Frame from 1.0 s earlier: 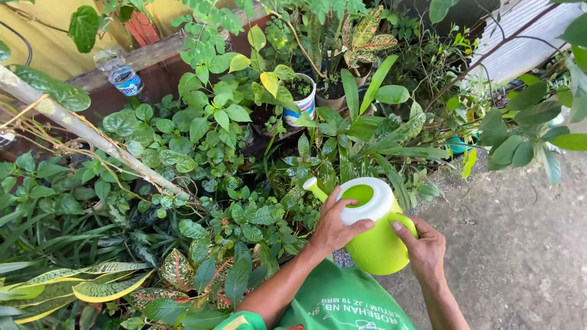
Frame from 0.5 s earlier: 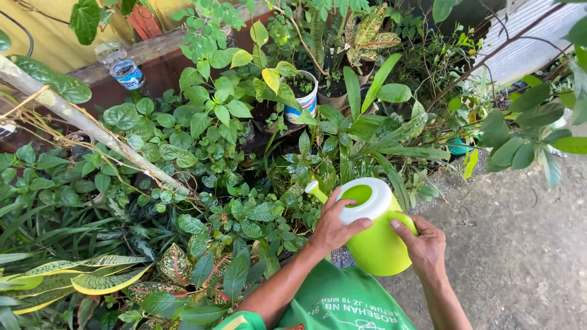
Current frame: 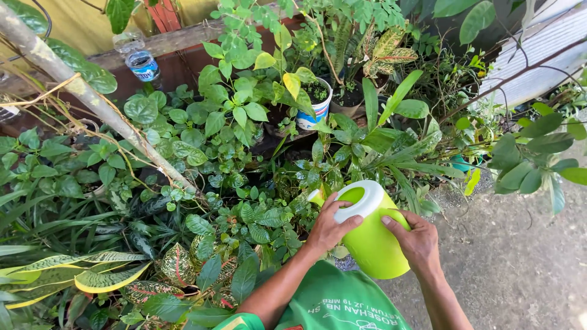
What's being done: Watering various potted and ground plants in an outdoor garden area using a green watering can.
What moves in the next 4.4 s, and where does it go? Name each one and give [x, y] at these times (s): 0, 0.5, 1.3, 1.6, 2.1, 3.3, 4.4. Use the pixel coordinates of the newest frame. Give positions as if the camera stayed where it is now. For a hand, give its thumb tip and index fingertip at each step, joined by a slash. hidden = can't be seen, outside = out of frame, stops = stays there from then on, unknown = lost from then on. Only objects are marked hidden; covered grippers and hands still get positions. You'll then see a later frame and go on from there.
green watering can with white top: [371, 230] [370, 226] [388, 239] [378, 239] [355, 224] [368, 235] [342, 222]
left hand: [360, 221]/[351, 207] [360, 219]/[350, 204] [386, 235]/[369, 215] [367, 229]/[356, 214] [342, 215]/[336, 202] [362, 228]/[349, 211] [331, 215]/[324, 201]
right hand: [386, 223]/[390, 213] [388, 221]/[390, 213] [413, 239]/[414, 230] [395, 232]/[396, 225] [369, 215]/[373, 206] [390, 231]/[392, 222] [359, 214]/[362, 204]

